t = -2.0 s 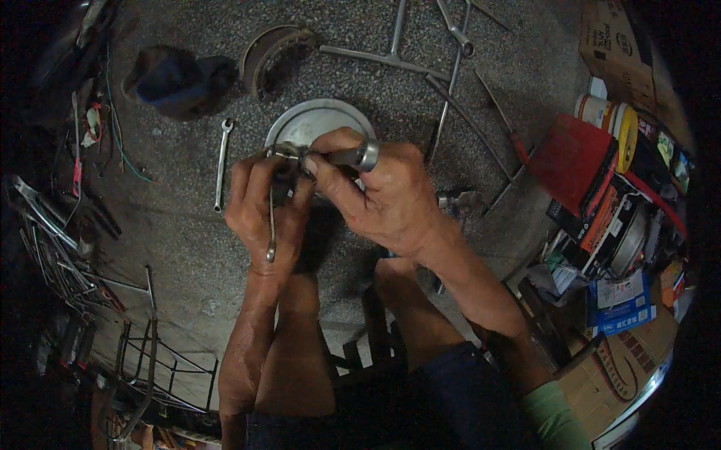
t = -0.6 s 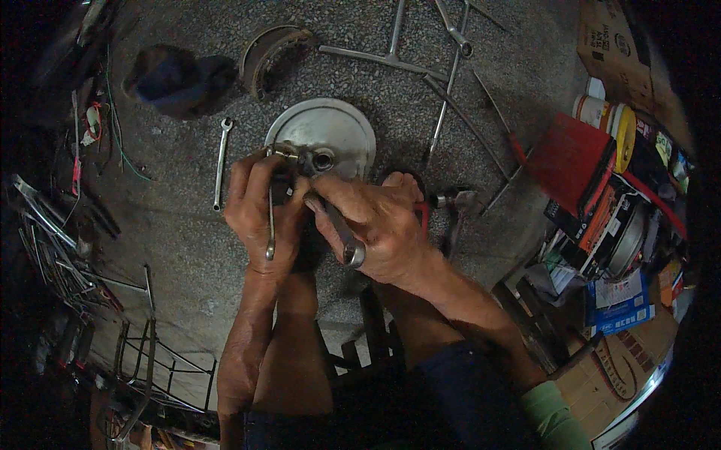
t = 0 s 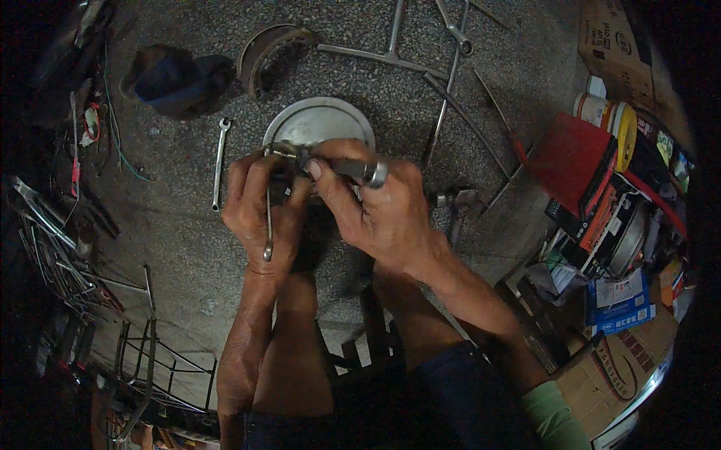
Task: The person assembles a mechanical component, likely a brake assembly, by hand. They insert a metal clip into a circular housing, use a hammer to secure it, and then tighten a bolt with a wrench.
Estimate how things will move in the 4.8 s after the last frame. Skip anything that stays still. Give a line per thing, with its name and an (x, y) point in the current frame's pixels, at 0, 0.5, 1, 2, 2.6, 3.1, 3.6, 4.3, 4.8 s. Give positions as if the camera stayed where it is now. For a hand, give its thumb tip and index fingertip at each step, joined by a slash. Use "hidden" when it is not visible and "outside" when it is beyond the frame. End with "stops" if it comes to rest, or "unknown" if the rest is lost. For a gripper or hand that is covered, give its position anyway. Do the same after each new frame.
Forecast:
long combination wrench: (342, 168) (340, 103) (384, 126) (358, 191) (325, 226) (351, 103) (382, 92) (345, 223) (340, 233)
right hand: (316, 174)/(321, 159) (329, 93)/(328, 113) (368, 123)/(368, 124) (332, 186)/(332, 171) (313, 205)/(311, 187) (329, 110)/(333, 118) (362, 92)/(359, 107) (322, 211)/(321, 195) (320, 215)/(319, 186)

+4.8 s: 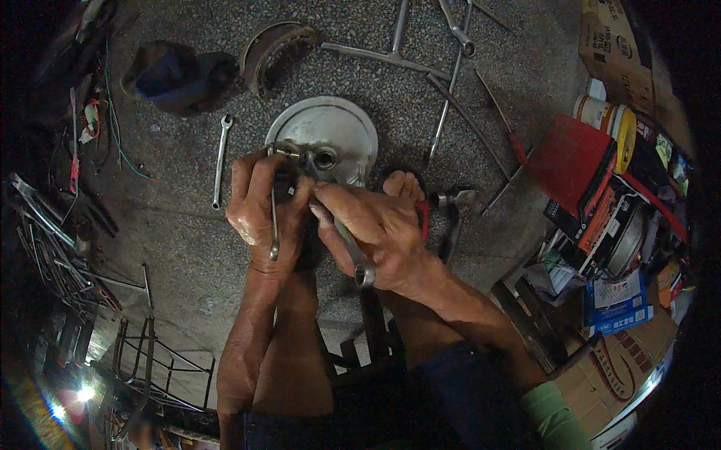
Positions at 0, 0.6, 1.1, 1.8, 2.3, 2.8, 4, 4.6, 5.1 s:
long combination wrench: (341, 233) (334, 231) (333, 233) (337, 225) (333, 233) (328, 192) (386, 139) (338, 228) (348, 214)
right hand: (321, 214)/(321, 185) (315, 229)/(312, 187) (316, 231)/(315, 183) (318, 209)/(312, 184) (314, 218)/(304, 188) (313, 186)/(313, 173) (355, 141)/(357, 135) (316, 216)/(313, 183) (320, 221)/(312, 182)

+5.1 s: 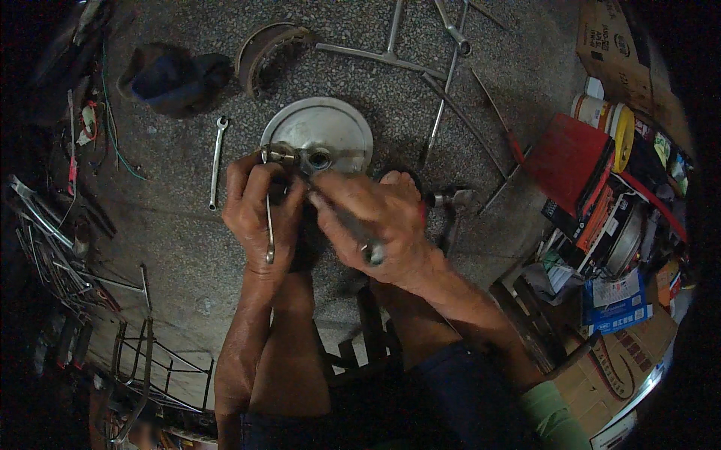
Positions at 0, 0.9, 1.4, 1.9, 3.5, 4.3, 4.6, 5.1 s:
long combination wrench: (344, 215) (340, 149) (344, 108) (382, 96) (364, 160) (336, 101) (380, 126) (350, 135)
right hand: (317, 221)/(308, 182) (313, 178)/(317, 159) (314, 127)/(318, 128) (369, 86)/(361, 104) (334, 167)/(337, 155) (322, 93)/(325, 112) (349, 130)/(351, 132) (313, 152)/(325, 142)

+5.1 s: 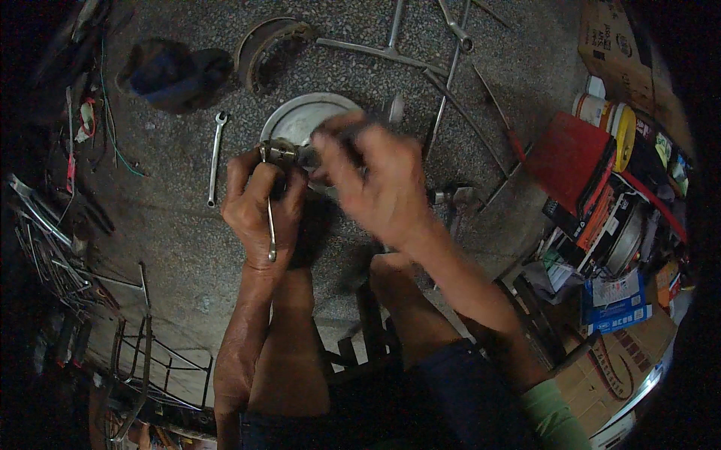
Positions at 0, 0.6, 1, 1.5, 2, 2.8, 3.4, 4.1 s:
long combination wrench: (351, 130) (351, 100) (353, 105) (350, 104) stops
short combination wrench: (269, 204) (217, 191) (217, 147) (212, 156) (216, 158) (213, 149) (210, 142) (210, 142)
short combination wrench: (215, 159) (215, 159) (215, 159) (215, 159) (215, 159) (215, 159) (228, 180) (243, 154)
left hand: (289, 172)/(278, 168) (194, 168)/(210, 179) (259, 150)/(261, 148) (269, 149)/(261, 146) (230, 160)/(223, 157) (244, 143)/(227, 135) (221, 164)/(224, 149) (254, 157)/(242, 133)
right hand: (314, 148)/(327, 138) (334, 98)/(332, 112) (339, 98)/(337, 113) (338, 96)/(335, 110) (342, 93)/(339, 114) (339, 92)/(337, 113) (341, 91)/(339, 113) (339, 92)/(335, 108)

